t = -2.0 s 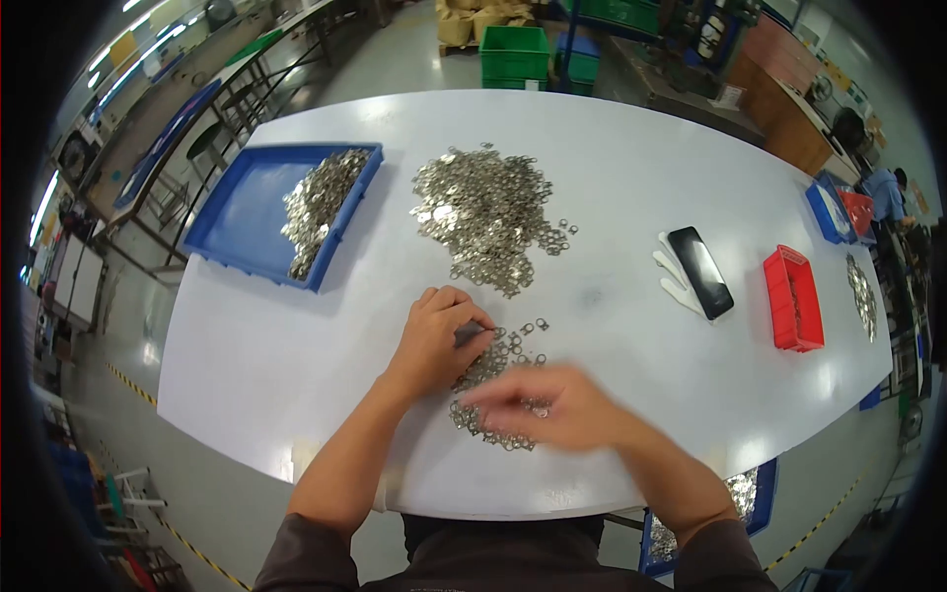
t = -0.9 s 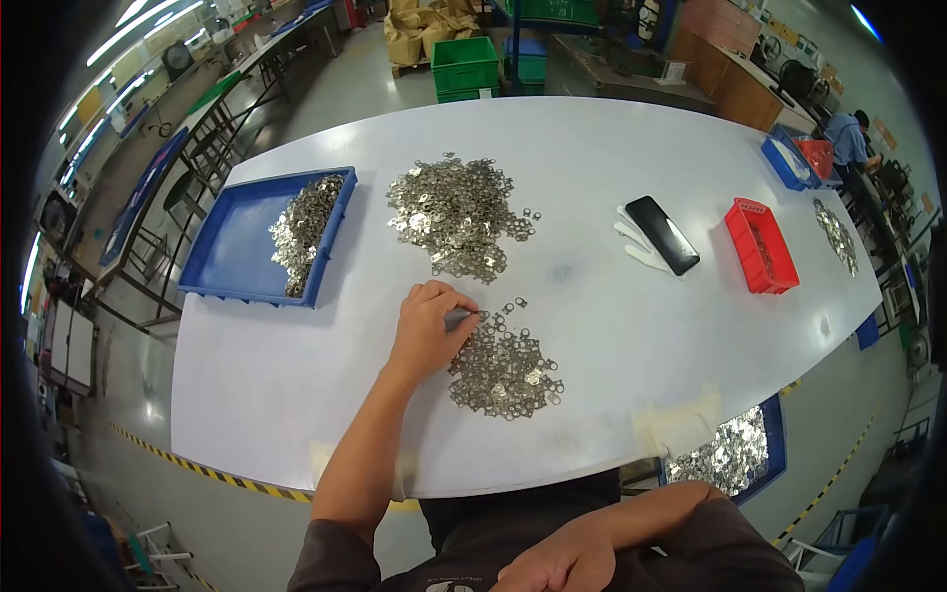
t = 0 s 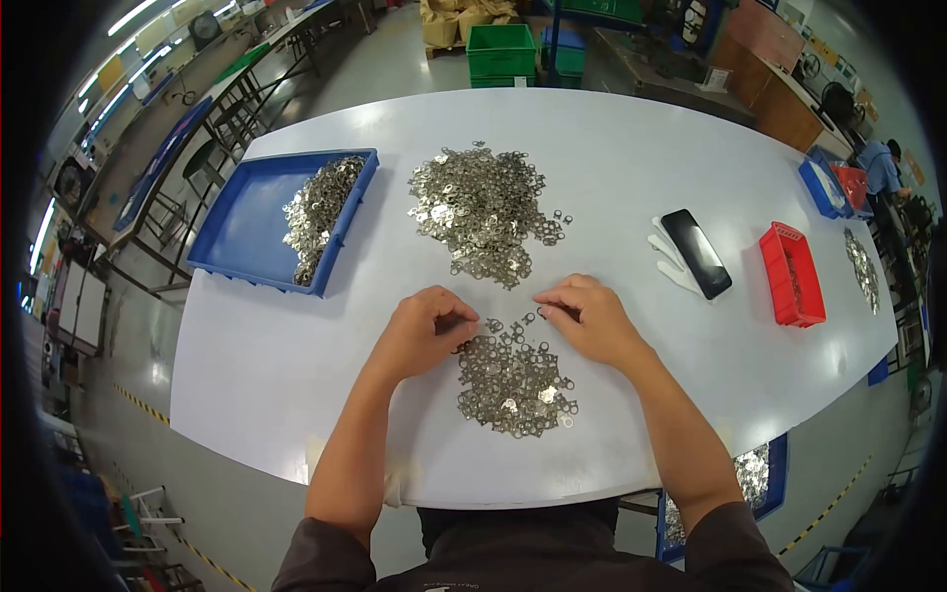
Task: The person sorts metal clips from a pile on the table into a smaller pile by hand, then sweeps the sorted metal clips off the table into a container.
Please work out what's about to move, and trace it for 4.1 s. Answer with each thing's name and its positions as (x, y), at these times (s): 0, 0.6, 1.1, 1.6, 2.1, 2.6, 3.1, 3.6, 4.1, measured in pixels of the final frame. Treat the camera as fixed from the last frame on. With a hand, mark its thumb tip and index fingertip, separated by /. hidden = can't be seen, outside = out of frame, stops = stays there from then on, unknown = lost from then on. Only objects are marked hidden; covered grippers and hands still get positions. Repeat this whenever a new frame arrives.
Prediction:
left hand: (471, 330)/(472, 325) (485, 333)/(483, 324) (493, 337)/(494, 324) (506, 344)/(504, 334) (463, 305)/(460, 301) (475, 315)/(473, 310) (501, 355)/(508, 344) (498, 328)/(499, 292) (463, 309)/(465, 301)
right hand: (548, 310)/(538, 300) (522, 329)/(522, 321) (540, 325)/(536, 316) (530, 327)/(536, 323) (539, 319)/(544, 315) (553, 320)/(548, 314) (543, 337)/(534, 335) (528, 308)/(518, 283) (543, 326)/(534, 317)

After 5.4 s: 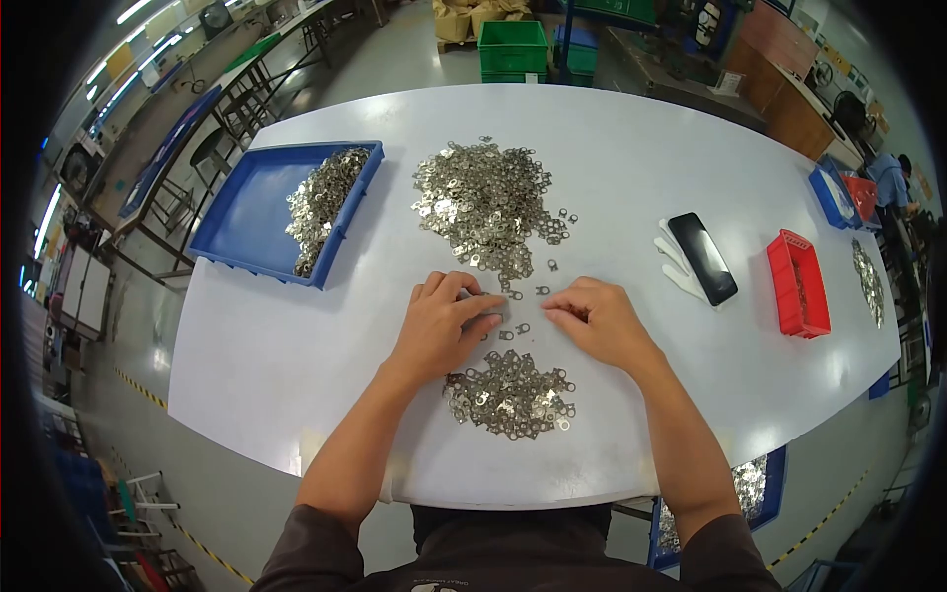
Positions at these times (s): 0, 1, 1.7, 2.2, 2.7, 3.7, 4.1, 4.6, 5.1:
left hand: (491, 319)/(496, 305) (470, 304)/(469, 300) (466, 312)/(469, 305) (484, 322)/(486, 313) (493, 336)/(490, 333) (498, 320)/(500, 297) (479, 321)/(480, 308) (481, 328)/(482, 322) (486, 344)/(486, 335)
right hand: (548, 314)/(546, 310) (558, 304)/(544, 292) (546, 320)/(537, 311) (526, 336)/(521, 328) (597, 238)/(594, 208) (555, 289)/(549, 271) (564, 305)/(558, 299) (550, 321)/(544, 314) (548, 334)/(543, 330)

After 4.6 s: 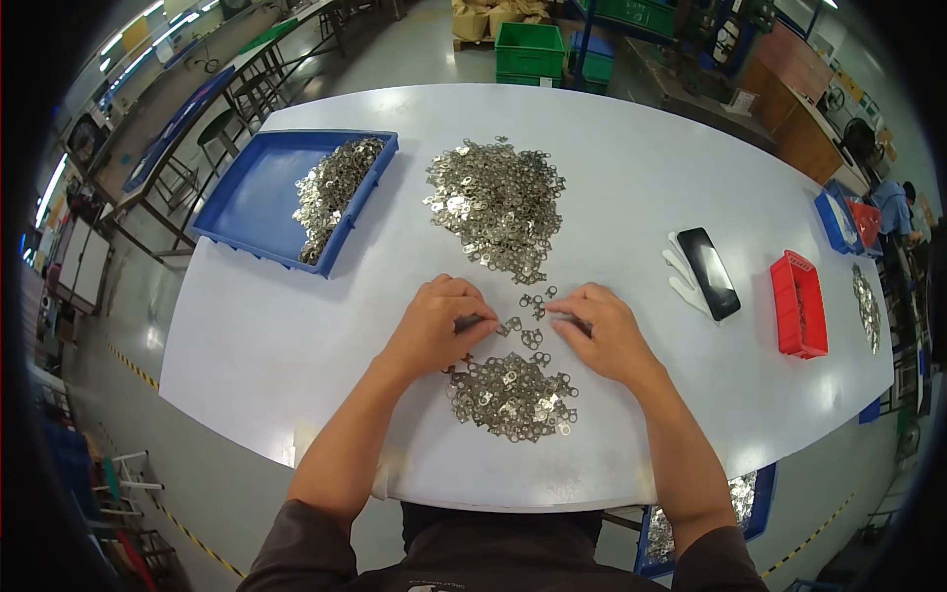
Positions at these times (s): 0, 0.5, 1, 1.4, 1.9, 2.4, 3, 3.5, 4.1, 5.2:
left hand: (489, 328)/(490, 322) (492, 345)/(494, 336) (494, 341)/(495, 335) (493, 324)/(494, 316) (493, 324)/(494, 318) (514, 327)/(523, 300) (503, 330)/(505, 302) (499, 334)/(507, 300) (503, 332)/(503, 323) (485, 306)/(485, 301)
right hand: (558, 325)/(552, 318) (556, 338)/(551, 334) (562, 331)/(554, 321) (549, 326)/(542, 306) (554, 343)/(552, 331) (548, 344)/(541, 335) (551, 315)/(542, 288) (556, 319)/(551, 301) (566, 316)/(562, 297) (543, 323)/(549, 316)

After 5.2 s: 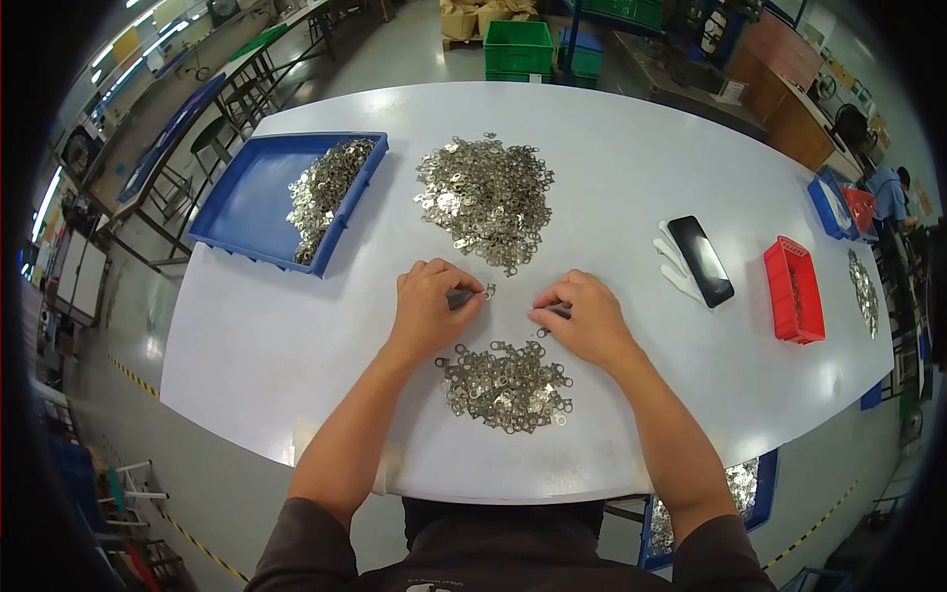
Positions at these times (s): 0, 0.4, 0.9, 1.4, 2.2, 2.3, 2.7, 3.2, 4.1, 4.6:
left hand: (477, 299)/(477, 295) (474, 307)/(473, 300) (486, 300)/(480, 294) (489, 321)/(487, 318) (492, 314)/(489, 282) (497, 322)/(496, 291) (469, 310)/(471, 300) (486, 327)/(484, 317) (478, 348)/(475, 337) (485, 330)/(486, 317)
right hand: (535, 314)/(541, 308) (546, 318)/(543, 311) (545, 307)/(542, 302) (545, 314)/(539, 300) (554, 301)/(551, 288) (552, 323)/(552, 314) (535, 327)/(528, 323) (542, 338)/(546, 333) (542, 324)/(547, 319) (546, 332)/(550, 325)

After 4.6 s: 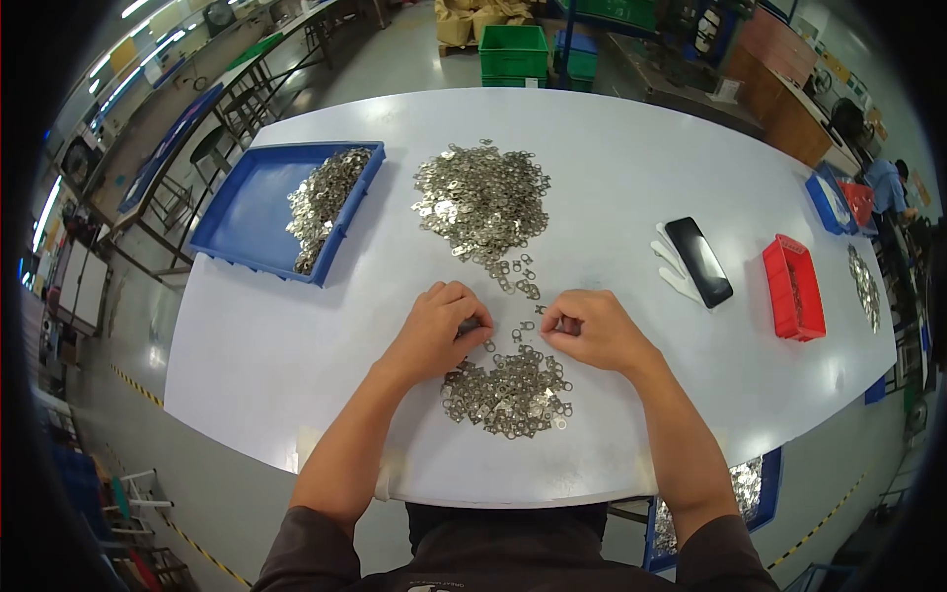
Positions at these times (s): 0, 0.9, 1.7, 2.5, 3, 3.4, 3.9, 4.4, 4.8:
left hand: (484, 336)/(484, 323) (492, 348)/(491, 339) (496, 368)/(496, 357) (485, 320)/(491, 310) (477, 323)/(482, 310) (480, 331)/(478, 324) (456, 309)/(456, 301) (485, 308)/(476, 302) (490, 333)/(490, 323)
right hand: (544, 337)/(548, 330) (547, 338)/(552, 331) (547, 313)/(546, 303) (574, 304)/(568, 295) (557, 319)/(560, 311) (557, 322)/(559, 314) (567, 312)/(565, 304) (560, 318)/(560, 310) (532, 308)/(524, 281)

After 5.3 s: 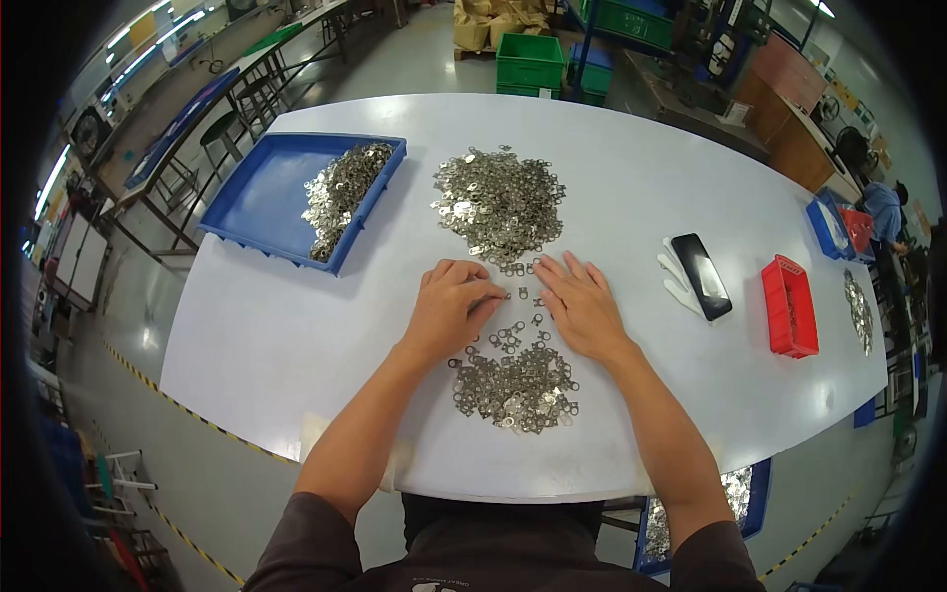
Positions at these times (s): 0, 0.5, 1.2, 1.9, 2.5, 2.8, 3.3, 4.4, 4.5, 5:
left hand: (492, 306)/(499, 294) (490, 309)/(493, 298) (481, 323)/(479, 311) (498, 331)/(502, 316) (497, 316)/(501, 301) (504, 343)/(509, 327) (498, 364)/(503, 350) (490, 306)/(490, 298) (493, 320)/(493, 312) (490, 313)/(493, 297)
right hand: (547, 293)/(539, 270) (584, 303)/(577, 291) (559, 305)/(555, 286) (544, 315)/(531, 292) (566, 323)/(565, 316) (551, 325)/(544, 311) (528, 354)/(515, 343) (559, 307)/(554, 287) (552, 315)/(546, 294) (556, 305)/(550, 290)

